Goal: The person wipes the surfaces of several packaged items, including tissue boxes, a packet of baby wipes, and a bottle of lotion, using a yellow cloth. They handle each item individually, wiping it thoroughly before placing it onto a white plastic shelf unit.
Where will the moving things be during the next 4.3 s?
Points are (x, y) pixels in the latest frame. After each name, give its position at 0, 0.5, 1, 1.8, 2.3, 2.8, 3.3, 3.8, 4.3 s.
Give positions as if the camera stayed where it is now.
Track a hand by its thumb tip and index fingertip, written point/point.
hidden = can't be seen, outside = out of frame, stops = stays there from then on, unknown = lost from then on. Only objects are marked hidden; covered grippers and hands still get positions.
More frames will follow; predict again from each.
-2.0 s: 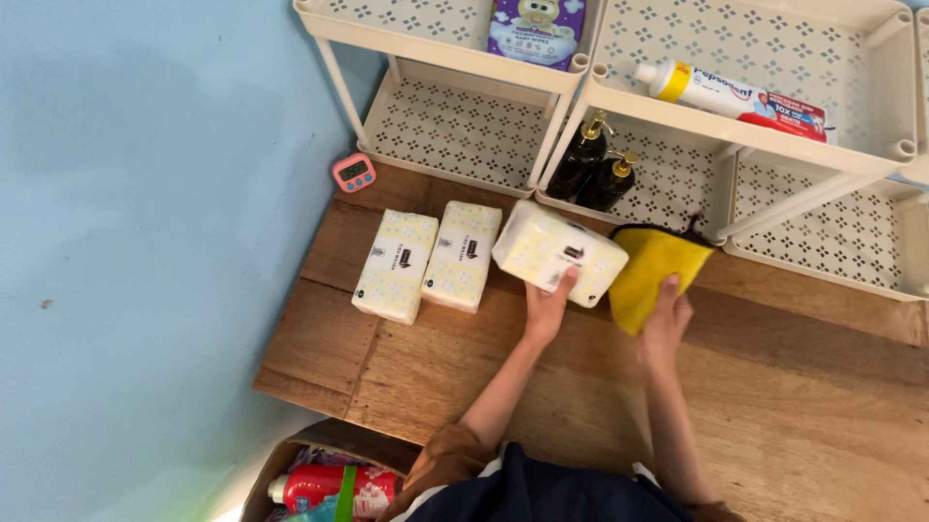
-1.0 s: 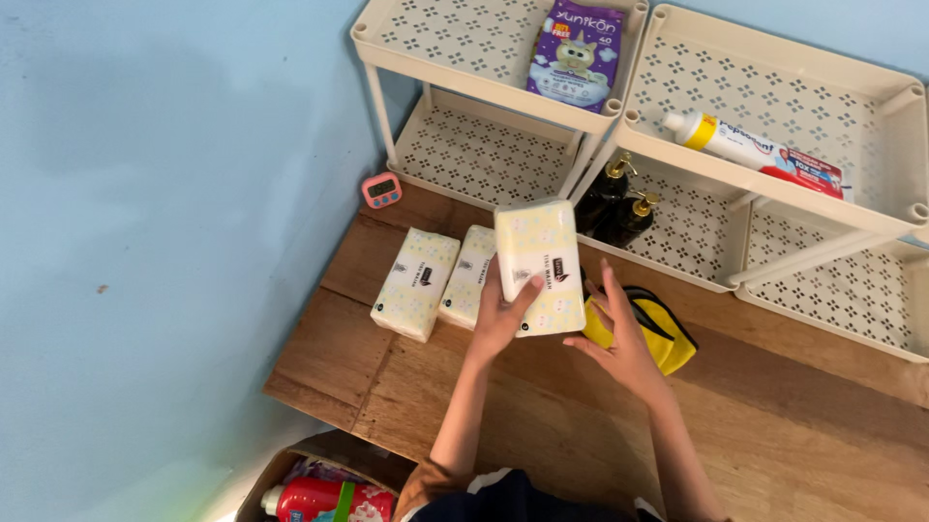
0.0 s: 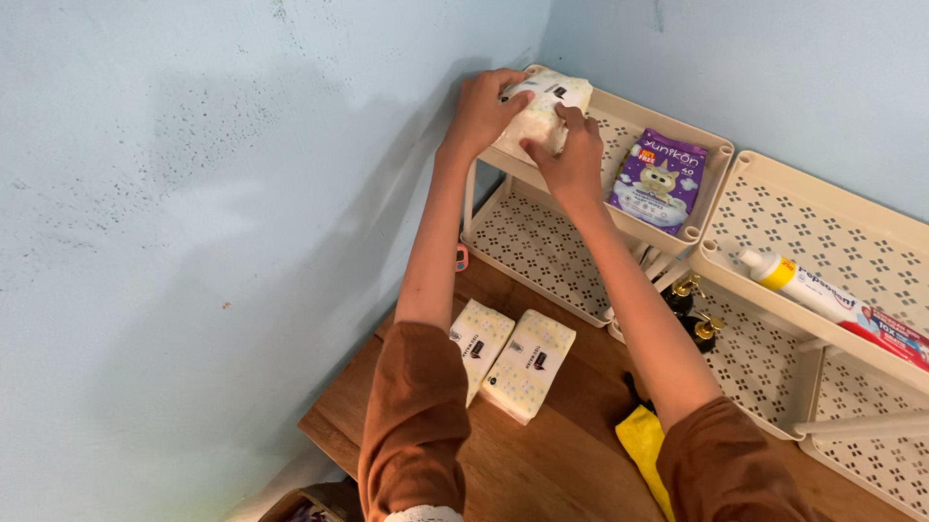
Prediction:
white and yellow tissue pack: (544, 110) (561, 87) (554, 165) stops
white and yellow tissue pack: (528, 365) (528, 365) (547, 341) (658, 398) (643, 401) (624, 397) (611, 392) (603, 395) (695, 392)
yellow cloth with black trim: (643, 442) (643, 442) (643, 442) (800, 441) (711, 400) (690, 394) (677, 391) (666, 391) (649, 394)
left hand: (528, 96)/(523, 76) (510, 109)/(515, 79) (545, 351)/(525, 315) (610, 415)/(594, 328) (611, 420)/(580, 331) (609, 416)/(574, 332) (606, 414)/(573, 332) (608, 417)/(575, 331) (603, 408)/(574, 330)
right hand: (527, 146)/(560, 106) (544, 135)/(566, 85) (557, 327)/(554, 300) (766, 443)/(774, 431) (654, 380)/(673, 353) (638, 375)/(659, 352) (623, 380)/(643, 353) (615, 379)/(633, 350) (596, 395)/(610, 362)

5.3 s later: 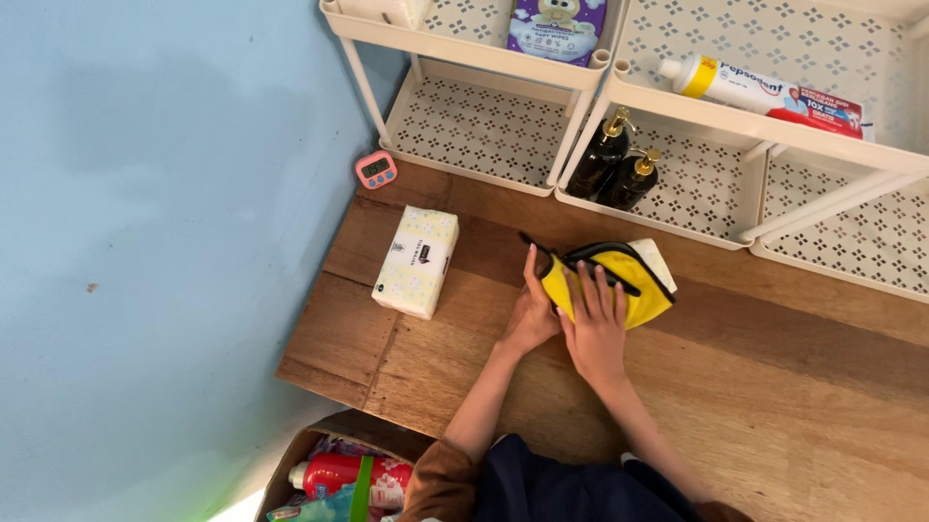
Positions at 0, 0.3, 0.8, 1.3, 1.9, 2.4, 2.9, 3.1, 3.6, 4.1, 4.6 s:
white and yellow tissue pack: (652, 265) (587, 284) (573, 289) (571, 296) (585, 285) (572, 293) (654, 262) (590, 285) (580, 286) (611, 302) (590, 308)
yellow cloth with black trim: (610, 284) (652, 270) (633, 271) (618, 272) (647, 269) (625, 274) (613, 275) (655, 268) (639, 266) (678, 265) (636, 282)
left hand: (579, 312)/(528, 247) (582, 317)/(532, 244) (578, 319)/(528, 248) (582, 315)/(529, 247) (582, 318)/(532, 247) (581, 315)/(530, 247) (579, 312)/(531, 247) (585, 317)/(532, 246) (585, 314)/(539, 245) (587, 297)/(585, 278) (600, 330)/(582, 280)
right hand: (562, 304)/(575, 269) (601, 281)/(616, 252) (587, 283)/(599, 253) (577, 286)/(587, 257) (601, 279)/(614, 249) (585, 288)/(593, 255) (569, 294)/(577, 261) (609, 274)/(622, 248) (597, 280)/(605, 253) (647, 285)/(661, 256) (599, 293)/(603, 260)

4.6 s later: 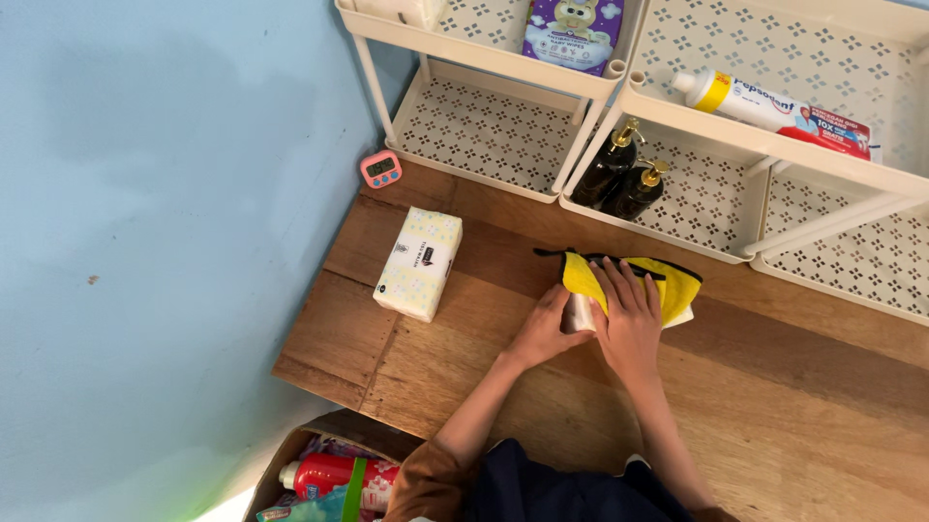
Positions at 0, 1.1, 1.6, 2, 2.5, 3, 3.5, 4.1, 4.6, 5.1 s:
white and yellow tissue pack: (585, 312) (576, 316) (594, 309) (603, 308) (596, 308) (586, 312) (675, 291) (576, 317) (672, 298) (670, 295)
yellow cloth with black trim: (631, 287) (627, 292) (658, 284) (671, 282) (653, 283) (634, 288) (616, 293) (620, 293) (610, 299) (612, 298)
right hand: (595, 297)/(599, 264) (583, 303)/(590, 272) (613, 287)/(624, 258) (635, 285)/(642, 257) (618, 289)/(623, 262) (597, 296)/(603, 265) (578, 309)/(581, 275) (584, 308)/(589, 273) (575, 316)/(576, 282) (579, 315)/(583, 281)

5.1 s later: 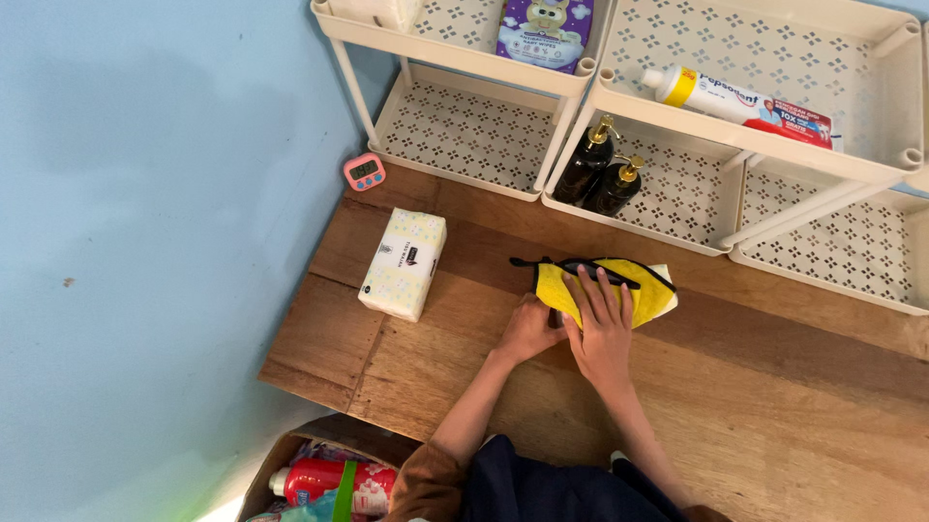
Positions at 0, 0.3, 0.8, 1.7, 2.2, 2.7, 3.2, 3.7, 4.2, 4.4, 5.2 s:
white and yellow tissue pack: (660, 289) (594, 303) (590, 305) (582, 291) (582, 289) (572, 292) (561, 301) (639, 274) (641, 275) (573, 289) (562, 294)
yellow cloth with black trim: (604, 291) (657, 279) (640, 272) (635, 269) (640, 265) (629, 270) (608, 273) (589, 278) (588, 281) (632, 267) (611, 274)
left hand: (576, 329)/(564, 289) (585, 328)/(567, 279) (580, 320)/(556, 268) (565, 325)/(543, 257) (561, 325)/(541, 258) (563, 324)/(541, 261) (562, 322)/(536, 263) (557, 317)/(541, 268) (559, 320)/(538, 268) (565, 321)/(544, 259) (559, 320)/(537, 262)
right hand: (571, 309)/(575, 274) (620, 284)/(628, 254) (631, 292)/(633, 260) (606, 279)/(616, 247) (612, 275)/(622, 244) (592, 280)/(599, 249) (571, 293)/(576, 258) (552, 304)/(556, 269) (557, 303)/(562, 268) (591, 282)/(598, 249) (574, 290)/(585, 255)

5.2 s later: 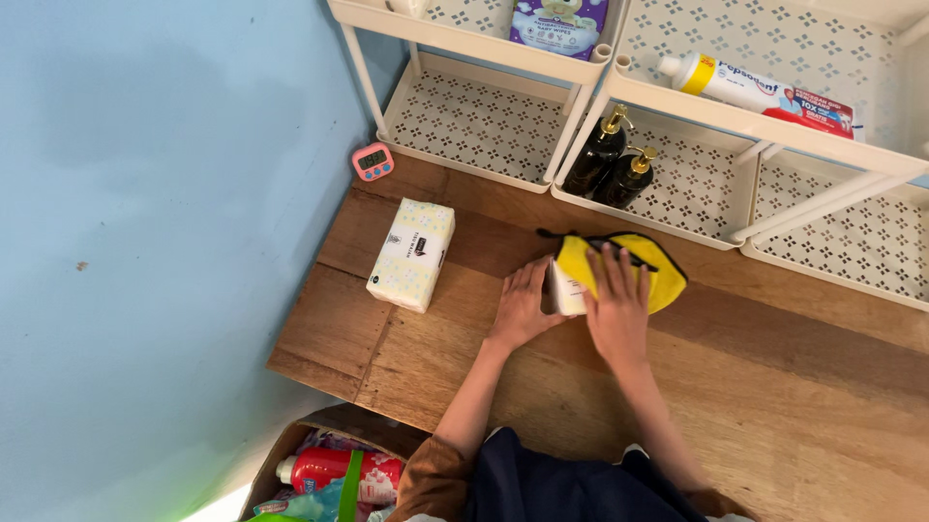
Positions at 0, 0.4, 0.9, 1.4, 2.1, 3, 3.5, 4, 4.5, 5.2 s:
white and yellow tissue pack: (570, 290) (589, 283) (572, 292) (574, 291) (587, 291) (588, 287) (591, 309) (611, 319) (534, 296) (518, 275)
yellow cloth with black trim: (621, 270) (648, 263) (622, 268) (625, 268) (636, 261) (650, 269) (654, 299) (615, 287) (609, 301) (609, 301)
left hand: (567, 317)/(546, 258) (573, 317)/(552, 253) (571, 316)/(551, 257) (577, 315)/(553, 257) (581, 296)/(565, 264) (572, 318)/(557, 249) (605, 342)/(582, 264) (620, 364)/(601, 278) (567, 320)/(559, 244) (511, 331)/(468, 276)
right hand: (584, 285)/(594, 251) (616, 275)/(626, 242) (588, 288)/(593, 253) (592, 289)/(597, 256) (612, 281)/(616, 245) (660, 273)/(642, 266) (664, 312)/(650, 293) (649, 287)/(644, 259) (579, 337)/(608, 274) (556, 283)/(575, 242)

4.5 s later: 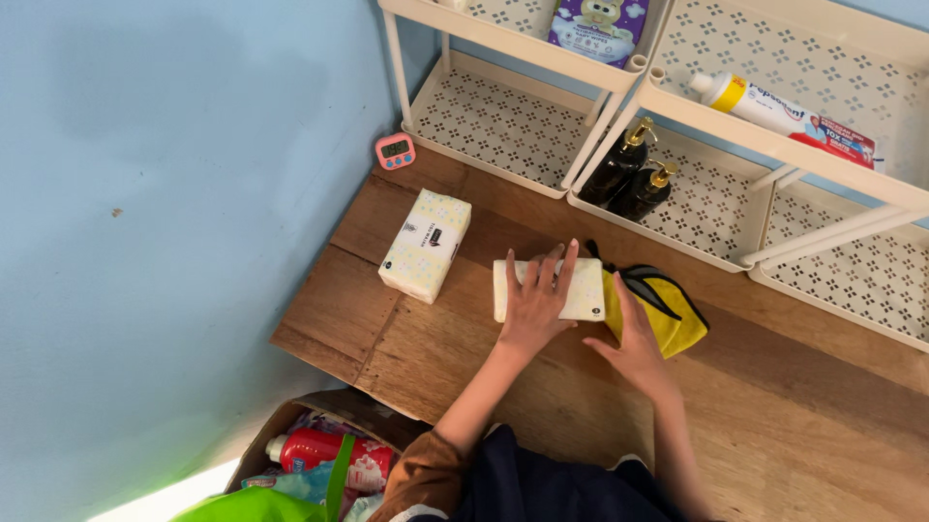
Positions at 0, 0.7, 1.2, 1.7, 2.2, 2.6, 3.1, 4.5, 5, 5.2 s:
white and yellow tissue pack: (549, 290) (533, 268) (510, 169) outside outside (493, 8) stops
white and yellow tissue pack: (425, 245) (425, 245) (425, 245) (425, 245) (425, 245) (425, 245) (425, 245) (652, 299) (565, 322) (565, 322)
yellow cloth with black trim: (658, 309) (658, 309) (658, 309) (658, 309) (658, 309) (658, 309) (647, 316) (599, 299) (593, 299) (592, 296)
left hand: (576, 318)/(574, 241) (519, 325)/(480, 269) (505, 262)/(468, 213) (546, 31)/outside (485, 59)/(500, 11) (427, 183)/(405, 142) (467, 295)/(385, 266) (568, 323)/(529, 259) (567, 355)/(516, 250) (574, 358)/(526, 254)
right hand: (587, 336)/(619, 275) (566, 281)/(588, 242) (540, 247)/(570, 183) (552, 44)/outside (526, 50)/(531, 6) (526, 107)/(521, 65) (614, 321)/(639, 287) (542, 312)/(550, 277) (600, 302)/(622, 280) (604, 294)/(619, 291)

